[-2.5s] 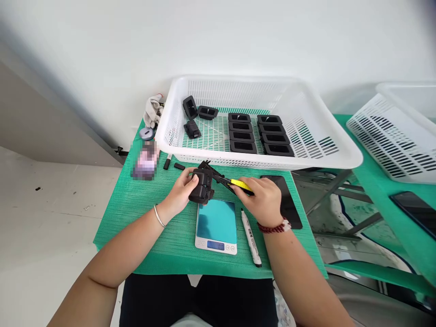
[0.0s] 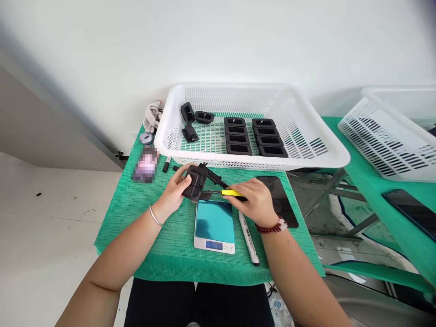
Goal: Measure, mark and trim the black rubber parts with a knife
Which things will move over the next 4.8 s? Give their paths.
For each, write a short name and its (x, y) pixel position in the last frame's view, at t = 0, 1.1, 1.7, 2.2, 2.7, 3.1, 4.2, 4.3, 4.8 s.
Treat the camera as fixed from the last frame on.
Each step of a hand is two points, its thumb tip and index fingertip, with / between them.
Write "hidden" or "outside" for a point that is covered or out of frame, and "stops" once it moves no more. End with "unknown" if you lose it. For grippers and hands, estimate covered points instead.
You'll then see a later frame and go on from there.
yellow utility knife: (231, 193) (234, 188) (229, 195) (228, 198) (233, 194) (237, 189) (238, 188) (234, 193) (238, 189)
left hand: (191, 175)/(196, 165) (194, 176)/(199, 171) (191, 172)/(196, 171) (189, 171)/(192, 175) (192, 173)/(196, 176) (189, 171)/(194, 175) (191, 173)/(195, 175) (190, 171)/(193, 174) (190, 171)/(192, 174)

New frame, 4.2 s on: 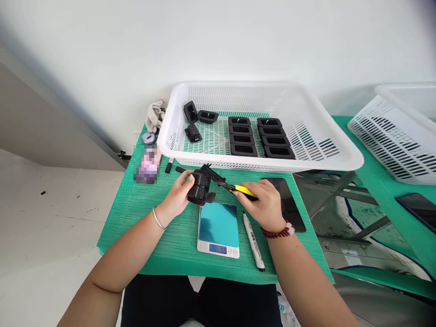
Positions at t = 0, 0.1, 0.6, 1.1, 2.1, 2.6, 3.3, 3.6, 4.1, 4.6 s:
yellow utility knife: (243, 190) (239, 195) (243, 192) (242, 187) (235, 196) (237, 198) (234, 196) (235, 196) (235, 198) (244, 187)
right hand: (235, 191)/(237, 189) (230, 196)/(233, 193) (233, 192)/(237, 190) (234, 189)/(240, 187) (229, 197)/(234, 193) (230, 198)/(234, 195) (229, 198)/(234, 194) (229, 197)/(235, 194) (230, 196)/(236, 194) (235, 190)/(241, 189)

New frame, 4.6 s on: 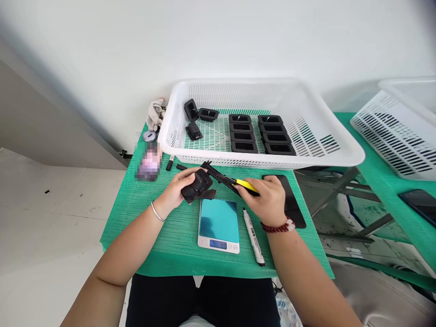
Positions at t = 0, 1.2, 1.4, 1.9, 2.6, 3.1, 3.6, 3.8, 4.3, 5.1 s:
black rubber part: (196, 186) (195, 176) (194, 173) (196, 178) (196, 185) (195, 185) (196, 185) (193, 180) stops
yellow utility knife: (245, 184) (244, 185) (245, 185) (242, 187) (241, 187) (239, 188) (240, 186) (241, 188) (235, 193) (235, 191)
left hand: (196, 175)/(204, 170) (195, 177)/(196, 167) (191, 173)/(188, 172) (189, 170)/(190, 172) (190, 174)/(192, 176) (188, 171)/(189, 177) stops
right hand: (235, 187)/(241, 186) (235, 185)/(241, 185) (235, 185)/(241, 184) (233, 188)/(238, 186) (232, 189)/(236, 186) (232, 190)/(235, 187) (232, 188)/(237, 186) (232, 188)/(238, 187) (227, 193)/(233, 190) (229, 191)/(234, 189)

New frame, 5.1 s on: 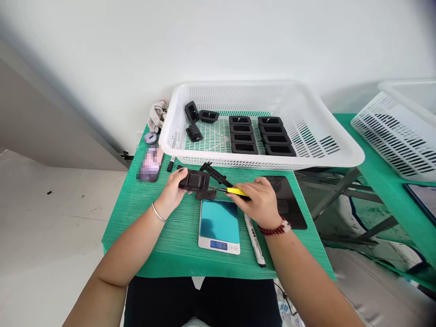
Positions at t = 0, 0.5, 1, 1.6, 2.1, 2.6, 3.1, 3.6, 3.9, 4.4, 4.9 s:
left hand: (188, 169)/(190, 175) (189, 171)/(191, 176) (185, 168)/(185, 177) (183, 167)/(185, 175) (184, 167)/(185, 176) (186, 170)/(189, 176) (185, 169)/(191, 177) (175, 163)/(187, 176) (174, 161)/(192, 167) (190, 174)/(196, 172) (190, 175)/(196, 172)

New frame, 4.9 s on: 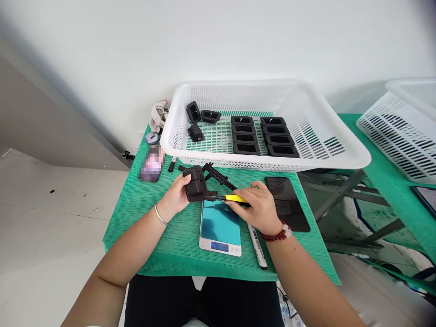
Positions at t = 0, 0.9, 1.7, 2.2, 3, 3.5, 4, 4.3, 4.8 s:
black rubber part: (195, 183) (192, 180) (192, 182) (195, 185) (196, 193) (195, 186) (190, 181) (190, 181) (197, 194)
left hand: (191, 175)/(197, 173) (189, 172)/(193, 169) (191, 174)/(194, 169) (193, 177)/(198, 176) (195, 184)/(201, 185) (192, 176)/(198, 176) (190, 172)/(192, 168) (190, 173)/(192, 169) (193, 181)/(200, 185)

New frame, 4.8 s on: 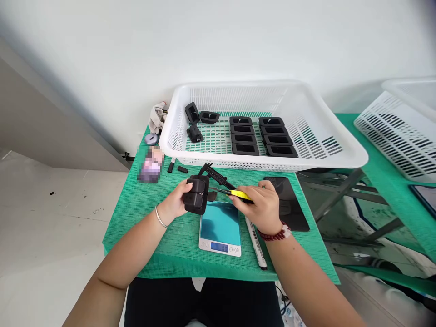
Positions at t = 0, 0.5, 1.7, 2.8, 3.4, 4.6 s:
black rubber part: (196, 194) (195, 198) (197, 188) (196, 176) (193, 179) (198, 182)
left hand: (193, 182)/(200, 185) (193, 188)/(200, 189) (199, 183)/(201, 176) (190, 171)/(192, 172) (186, 169)/(186, 174) (189, 169)/(191, 176)
right hand: (229, 195)/(235, 195) (231, 195)/(237, 195) (232, 190)/(238, 189) (232, 189)/(238, 187) (232, 192)/(238, 190) (235, 189)/(240, 187)

